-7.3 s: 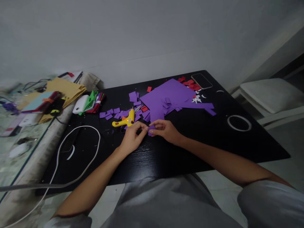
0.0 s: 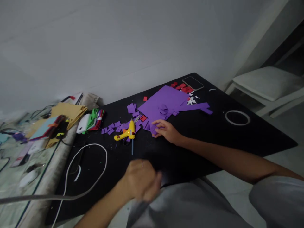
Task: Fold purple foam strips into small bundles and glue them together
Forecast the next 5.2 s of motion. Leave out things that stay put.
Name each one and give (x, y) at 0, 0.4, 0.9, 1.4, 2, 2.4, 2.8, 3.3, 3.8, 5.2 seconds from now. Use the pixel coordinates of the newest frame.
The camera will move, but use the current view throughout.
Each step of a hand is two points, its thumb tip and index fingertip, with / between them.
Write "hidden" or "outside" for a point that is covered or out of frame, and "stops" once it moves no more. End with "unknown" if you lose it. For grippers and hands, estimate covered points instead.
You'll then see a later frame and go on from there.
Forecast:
yellow hot glue gun: (129, 132) (130, 130) (130, 127) (132, 130) (134, 133) (135, 134) (135, 134) (135, 133) (135, 135) (128, 128)
left hand: (158, 170)/(154, 172) (124, 135)/(125, 126) (126, 135)/(126, 127) (137, 136)/(133, 132) (136, 136)/(133, 139) (137, 137)/(133, 141) (137, 137)/(134, 141) (138, 137)/(135, 141) (138, 137)/(134, 142) (131, 132)/(128, 129)

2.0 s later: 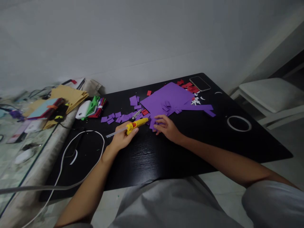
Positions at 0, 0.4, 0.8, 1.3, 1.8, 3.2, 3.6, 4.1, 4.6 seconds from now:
yellow hot glue gun: (134, 125) (135, 126) (136, 127) (136, 126) (136, 127) (129, 120) (132, 122) (129, 120) (128, 121)
left hand: (137, 128)/(133, 132) (137, 129)/(133, 133) (137, 129)/(134, 133) (138, 129)/(135, 133) (138, 130)/(133, 134) (131, 124)/(129, 121) (132, 128)/(131, 121) (128, 125)/(127, 119) (151, 138)/(147, 122)
right hand: (154, 126)/(155, 119) (154, 126)/(155, 121) (154, 126)/(155, 122) (153, 127)/(155, 122) (155, 125)/(156, 120) (157, 122)/(158, 119) (156, 123)/(157, 119) (156, 125)/(155, 121) (153, 133)/(153, 126)

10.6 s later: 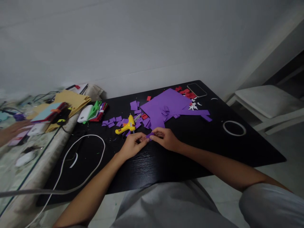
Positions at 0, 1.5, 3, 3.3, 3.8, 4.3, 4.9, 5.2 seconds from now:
left hand: (149, 139)/(147, 142) (147, 139)/(146, 144) (128, 129)/(125, 142) (130, 129)/(126, 140) (144, 139)/(145, 133) (147, 140)/(146, 141) stops

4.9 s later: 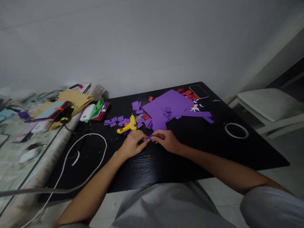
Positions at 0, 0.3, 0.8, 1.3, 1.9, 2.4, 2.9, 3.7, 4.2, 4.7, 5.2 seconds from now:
left hand: (149, 140)/(147, 142) (149, 140)/(147, 141) (149, 140)/(147, 142) (149, 140)/(147, 142) (149, 141)/(147, 142) (148, 140)/(147, 142) (149, 139)/(147, 142) (148, 140)/(147, 141) (150, 142)/(146, 144) (151, 143)/(151, 134) (125, 131)/(125, 125)

